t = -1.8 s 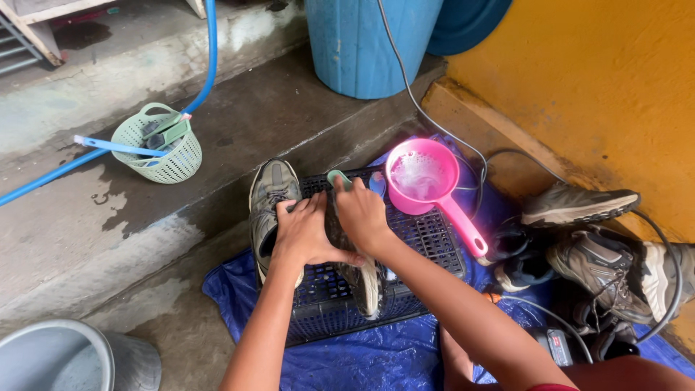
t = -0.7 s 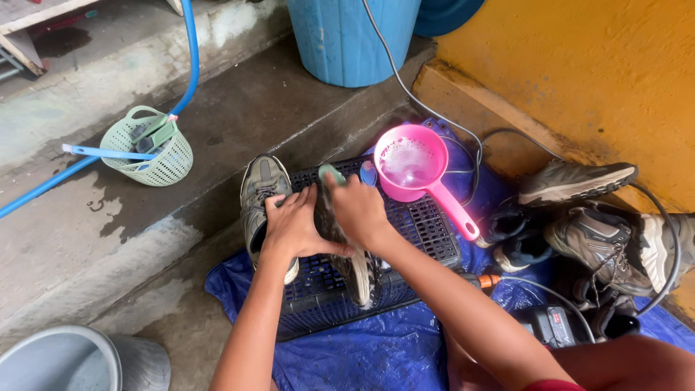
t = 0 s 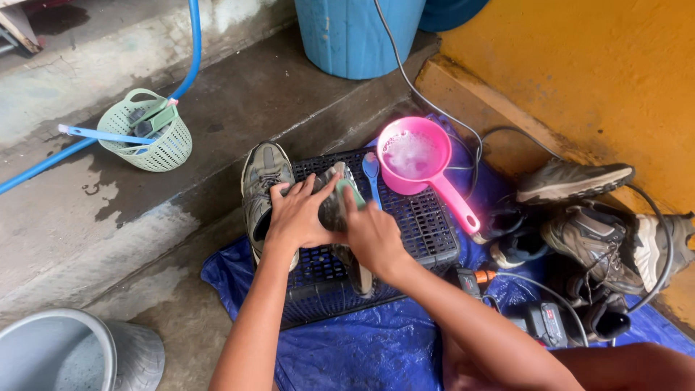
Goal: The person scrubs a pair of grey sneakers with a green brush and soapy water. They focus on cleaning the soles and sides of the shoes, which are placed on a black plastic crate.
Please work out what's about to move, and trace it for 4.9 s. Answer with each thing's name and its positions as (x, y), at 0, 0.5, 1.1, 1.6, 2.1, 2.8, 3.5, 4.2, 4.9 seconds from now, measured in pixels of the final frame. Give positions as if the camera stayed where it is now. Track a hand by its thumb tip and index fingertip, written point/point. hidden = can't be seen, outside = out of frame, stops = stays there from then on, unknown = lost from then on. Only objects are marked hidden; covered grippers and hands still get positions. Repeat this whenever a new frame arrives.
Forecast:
grey sneaker: (342, 223) (346, 224) (332, 191) stops
green scrub brush: (349, 197) (369, 209) (358, 221) (356, 221) (354, 203) (346, 188) (350, 197) (358, 221) (349, 176)
left hand: (355, 245)/(338, 174) (380, 289)/(351, 207) (363, 261)/(341, 182) (361, 253)/(342, 178) (361, 248)/(342, 174) (351, 243)/(339, 178) (353, 240)/(338, 172) (358, 249)/(340, 171) (363, 248)/(343, 175)
right hand: (336, 233)/(350, 187) (348, 239)/(369, 197) (366, 250)/(357, 216) (369, 256)/(357, 215) (366, 239)/(358, 197) (350, 217)/(347, 182) (357, 227)/(350, 189) (366, 250)/(358, 210) (355, 202)/(349, 167)

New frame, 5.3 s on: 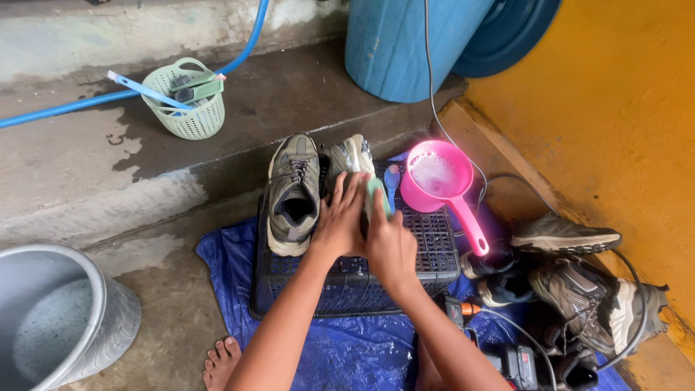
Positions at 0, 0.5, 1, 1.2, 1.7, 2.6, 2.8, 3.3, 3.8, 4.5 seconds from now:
green scrub brush: (376, 199) (375, 184) (372, 192) (371, 234) (373, 208) (365, 215) (366, 198) (368, 217) (369, 215) (377, 198)
left hand: (375, 251)/(366, 173) (370, 245)/(369, 176) (368, 238)/(368, 177) (368, 250)/(368, 176) (375, 236)/(368, 176) (362, 234)/(364, 177) (362, 234)/(368, 177) (364, 251)/(362, 182) (373, 252)/(358, 178) (374, 282)/(334, 224)
right hand: (377, 222)/(379, 190) (370, 203)/(376, 175) (370, 214)/(372, 186) (369, 260)/(370, 227) (369, 231)/(375, 200) (362, 242)/(366, 210) (364, 225)/(368, 193) (366, 246)/(370, 213) (365, 241)/(375, 212) (377, 219)/(382, 191)

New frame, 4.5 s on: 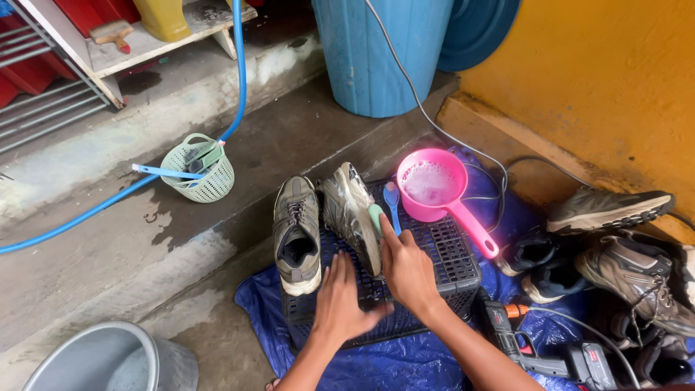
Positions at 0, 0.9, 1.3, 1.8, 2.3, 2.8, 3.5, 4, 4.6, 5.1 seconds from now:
grey sneaker: (351, 217) (349, 219) (351, 218) (352, 220) (357, 223) (359, 241) stops
green scrub brush: (378, 222) (371, 212) (375, 216) (371, 218) (381, 218) (382, 223) (374, 209) (366, 198) (375, 228) (377, 231)
left hand: (397, 305)/(347, 254) (375, 261)/(368, 203) (378, 270)/(367, 204) (392, 269)/(358, 209) (370, 275)/(362, 217) (373, 283)/(359, 218) (371, 291)/(355, 214) (376, 290)/(358, 213) (379, 285)/(360, 214) (377, 283)/(359, 215)
right hand: (383, 242)/(382, 214) (369, 232)/(372, 205) (374, 239)/(376, 211) (372, 235)/(374, 210) (383, 235)/(386, 213) (386, 237)/(386, 214) (376, 226)/(379, 204) (374, 215)/(370, 191) (384, 250)/(379, 222) (380, 252)/(380, 225)

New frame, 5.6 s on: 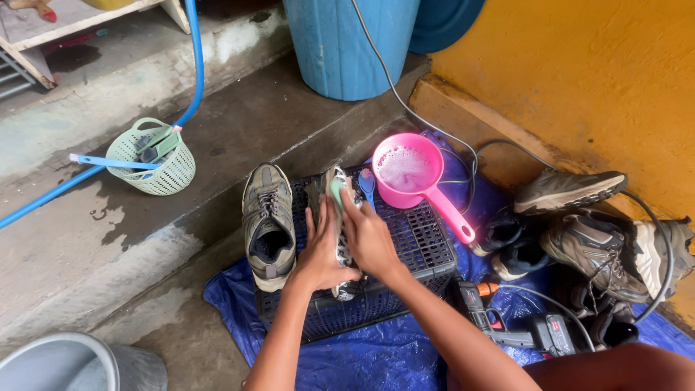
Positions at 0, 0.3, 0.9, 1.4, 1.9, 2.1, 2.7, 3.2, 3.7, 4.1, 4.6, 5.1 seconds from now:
grey sneaker: (336, 230) (339, 232) (333, 221) (321, 193) (314, 190) (334, 217) (328, 215) (322, 209) stops
green scrub brush: (339, 197) (351, 220) (358, 204) (389, 165) (392, 165) (368, 162) (349, 204) (344, 215) (340, 210) (343, 210) (342, 208) (340, 190)
left hand: (355, 276)/(329, 202) (357, 276)/(331, 203) (365, 287)/(307, 234) (315, 186)/(298, 157) (318, 185)/(283, 154) (346, 179)/(331, 145) (320, 207)/(317, 177) (328, 220)/(320, 186) (327, 219)/(321, 186) (326, 217)/(320, 185) (327, 219)/(320, 186) (333, 216)/(316, 185)
right hand: (345, 216)/(342, 191) (357, 238)/(353, 209) (364, 220)/(363, 198) (381, 183)/(394, 155) (396, 177)/(399, 165) (369, 186)/(380, 162) (349, 225)/(355, 201) (343, 240)/(351, 209) (343, 234)/(348, 209) (348, 229)/(349, 204) (346, 224)/(345, 205) (345, 201)/(341, 184)

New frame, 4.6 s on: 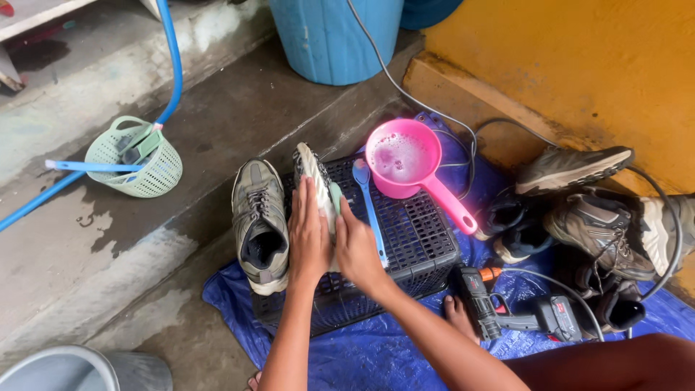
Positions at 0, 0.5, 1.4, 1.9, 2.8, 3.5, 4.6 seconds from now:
grey sneaker: (317, 204) (317, 206) (330, 225) (330, 221) (331, 199) stops
green scrub brush: (337, 201) (334, 182) (379, 157) (380, 152) (330, 204) (315, 190) (309, 188)
left hand: (322, 213)/(312, 179) (327, 209)/(308, 177) (320, 214)/(294, 192) (354, 252)/(294, 187) (343, 242)/(305, 203) (350, 244)/(313, 209) (348, 243)/(311, 208)
right hand: (341, 218)/(340, 197) (340, 193)/(335, 174) (375, 178)/(380, 151) (377, 167)/(385, 151) (346, 220)/(337, 203) (329, 205)/(320, 185) (325, 203)/(314, 182)

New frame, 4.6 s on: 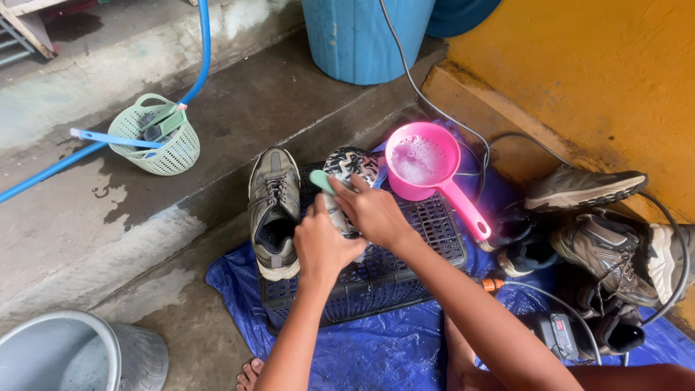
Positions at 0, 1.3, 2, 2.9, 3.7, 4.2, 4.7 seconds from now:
green scrub brush: (324, 182) (349, 205) (319, 184) (322, 187) (348, 201) (339, 198) (337, 197)
right hand: (338, 198)/(329, 177) (370, 223)/(353, 203) (337, 200)/(323, 180) (341, 202)/(327, 183) (367, 219)/(353, 198) (357, 216)/(344, 196) (354, 213)/(340, 194)

